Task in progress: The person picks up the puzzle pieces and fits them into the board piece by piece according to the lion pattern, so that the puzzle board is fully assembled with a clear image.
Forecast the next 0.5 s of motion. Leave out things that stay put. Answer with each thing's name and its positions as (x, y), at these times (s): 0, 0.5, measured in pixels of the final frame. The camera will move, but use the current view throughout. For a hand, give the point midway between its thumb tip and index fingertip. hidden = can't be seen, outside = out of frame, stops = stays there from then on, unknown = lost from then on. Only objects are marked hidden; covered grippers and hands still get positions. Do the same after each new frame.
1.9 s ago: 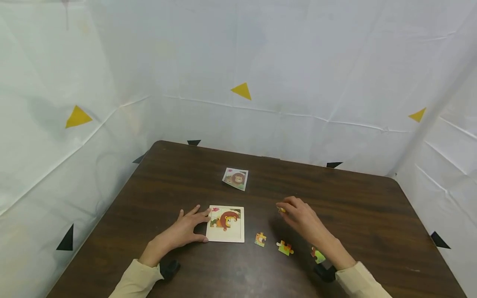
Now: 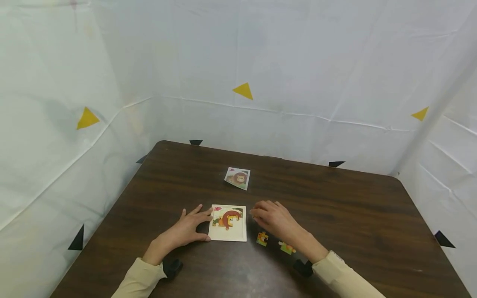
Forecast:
yellow and brown lion-face puzzle piece: (250, 216) (239, 218)
right hand: (253, 215) (241, 219)

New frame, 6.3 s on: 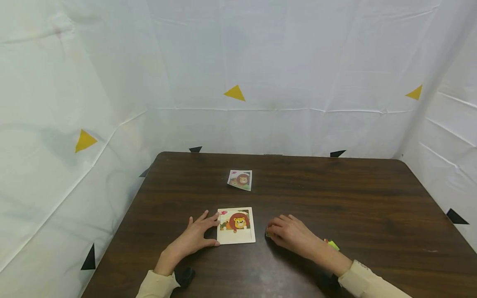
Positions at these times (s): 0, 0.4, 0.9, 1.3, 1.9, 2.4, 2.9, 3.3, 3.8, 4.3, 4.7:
orange and yellow lion-cub puzzle piece: (268, 233) (261, 227) (251, 226) (246, 227) (236, 229) (228, 233) (226, 235) stops
right hand: (269, 231) (262, 224) (249, 225) (246, 225) (236, 228) (229, 231) (228, 233) (226, 233) (227, 234) stops

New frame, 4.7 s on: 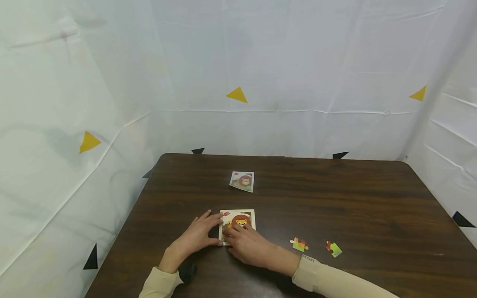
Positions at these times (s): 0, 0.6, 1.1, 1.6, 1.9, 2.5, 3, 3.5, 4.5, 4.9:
green and orange puzzle piece with white tab: (299, 245) (299, 245) (299, 245) (299, 245) (299, 245) (299, 245) (298, 247) (298, 247) (281, 229) (273, 225)
right hand: (228, 239) (250, 219) (279, 215) (297, 223) (295, 238) (297, 242) (297, 243) (295, 245) (279, 228) (272, 224)

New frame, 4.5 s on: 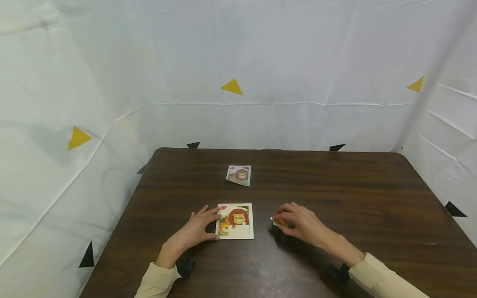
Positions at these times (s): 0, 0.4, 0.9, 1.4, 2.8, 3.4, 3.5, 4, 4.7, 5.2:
green and orange puzzle piece with white tab: (278, 222) (270, 218) (256, 216) (247, 220) (232, 229) stops
right hand: (276, 221) (269, 217) (256, 215) (245, 221) (234, 230) (233, 230) (234, 230) (234, 230) (243, 216) (267, 204)

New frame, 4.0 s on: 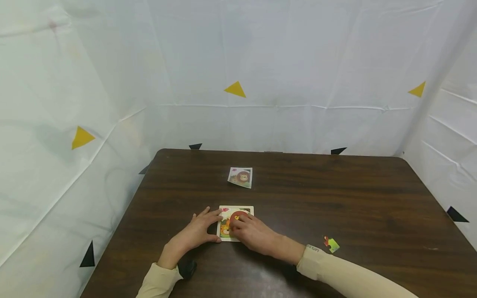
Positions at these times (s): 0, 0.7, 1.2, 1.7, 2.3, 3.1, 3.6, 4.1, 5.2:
green and red-brown corner puzzle piece: (332, 243) (332, 243) (332, 243) (332, 243) (332, 243) (332, 244) (331, 242) (325, 229) (286, 224)
right hand: (235, 232) (245, 218) (269, 206) (300, 203) (319, 219) (327, 241) (325, 239) (319, 227) (281, 221)

